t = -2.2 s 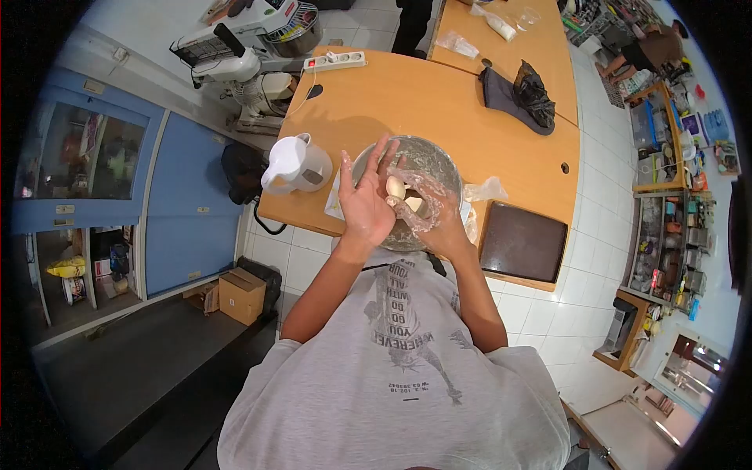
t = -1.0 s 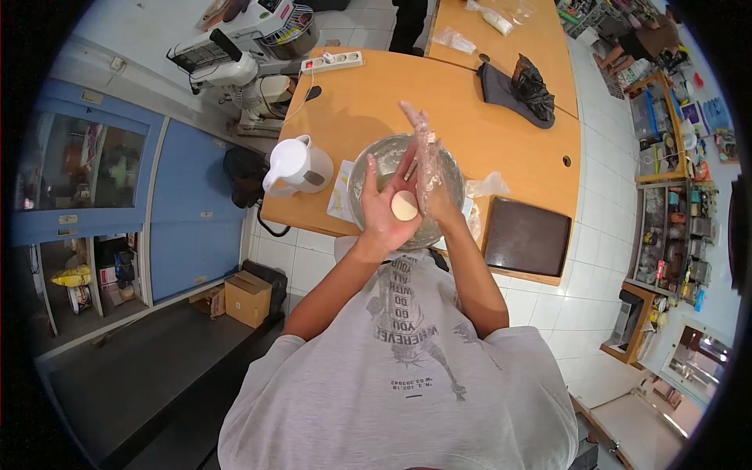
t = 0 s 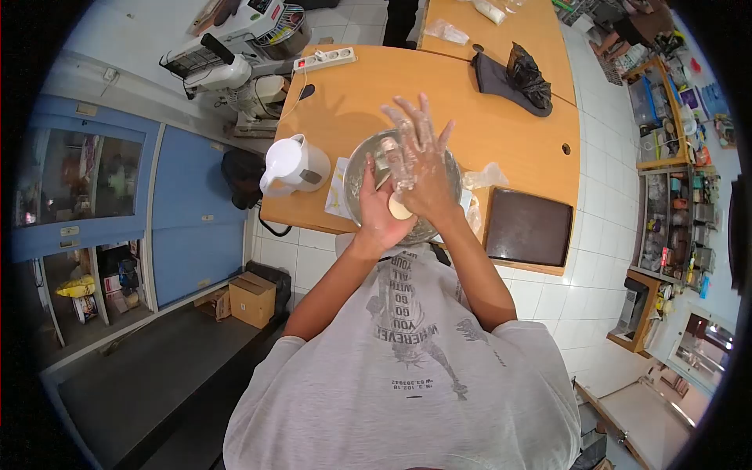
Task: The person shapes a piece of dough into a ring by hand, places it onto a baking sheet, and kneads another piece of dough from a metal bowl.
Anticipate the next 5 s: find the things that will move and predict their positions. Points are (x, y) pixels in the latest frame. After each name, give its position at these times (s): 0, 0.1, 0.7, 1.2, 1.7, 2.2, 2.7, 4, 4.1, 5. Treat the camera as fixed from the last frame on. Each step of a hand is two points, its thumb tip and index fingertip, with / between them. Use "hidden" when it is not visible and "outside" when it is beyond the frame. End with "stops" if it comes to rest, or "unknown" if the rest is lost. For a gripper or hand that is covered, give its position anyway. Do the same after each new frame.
small round piece of dough: (398, 207) (396, 205) (382, 192) (404, 199) (415, 204) (410, 189) (407, 183) (380, 191) (383, 192) (407, 178)
left hand: (368, 155)/(415, 147) (362, 156)/(416, 141) (339, 144)/(389, 131) (365, 158)/(407, 140) (407, 218)/(411, 188) (402, 193)/(398, 168) (379, 170)/(402, 154) (331, 138)/(388, 115) (338, 135)/(392, 119) (394, 175)/(399, 167)
right hand: (383, 147)/(384, 108) (370, 156)/(371, 119) (394, 206)/(389, 172) (409, 204)/(417, 190) (415, 206)/(425, 190) (405, 198)/(414, 174) (406, 191)/(413, 165) (390, 193)/(393, 173) (389, 197)/(392, 176) (412, 176)/(412, 162)

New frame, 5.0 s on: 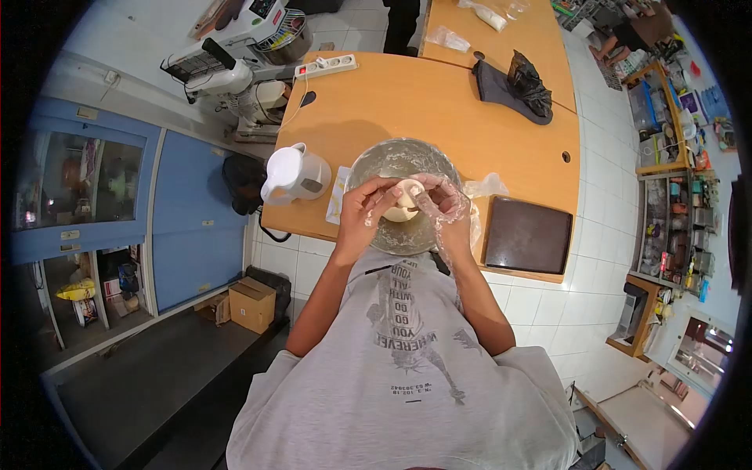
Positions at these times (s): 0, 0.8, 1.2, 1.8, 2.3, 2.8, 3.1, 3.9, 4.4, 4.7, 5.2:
left hand: (396, 188)/(401, 180) (397, 195)/(397, 176) (394, 196)/(394, 182) (394, 197)/(394, 180) (392, 195)/(390, 175) (400, 205)/(398, 182) (397, 200)/(395, 178) (391, 196)/(386, 175) (397, 196)/(398, 177) stops
right hand: (413, 189)/(414, 176) (405, 200)/(409, 180) (404, 201)/(409, 177) (403, 198)/(410, 172) (404, 199)/(409, 178) (407, 201)/(413, 176) (406, 203)/(410, 178) (400, 199)/(405, 176) (407, 200)/(411, 175) stops

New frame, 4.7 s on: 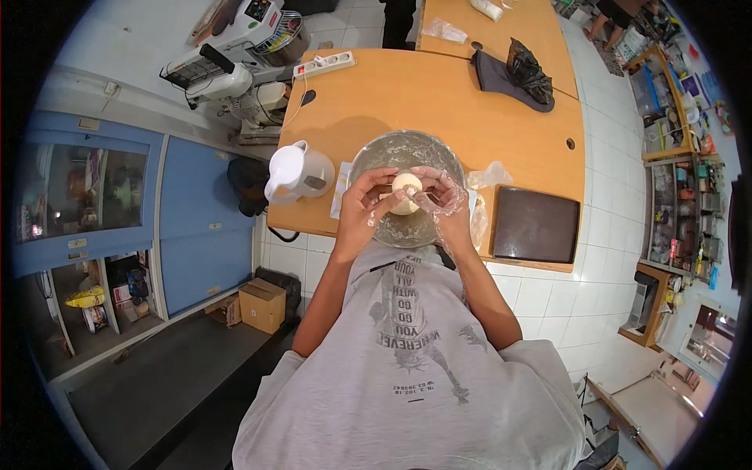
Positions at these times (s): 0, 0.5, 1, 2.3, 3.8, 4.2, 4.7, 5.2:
right hand: (409, 191)/(414, 167) (408, 190)/(411, 167) (404, 188)/(409, 166) (401, 189)/(409, 164) (405, 188)/(413, 162) (407, 187)/(415, 160) (409, 184)/(419, 155) (411, 182)/(422, 153)

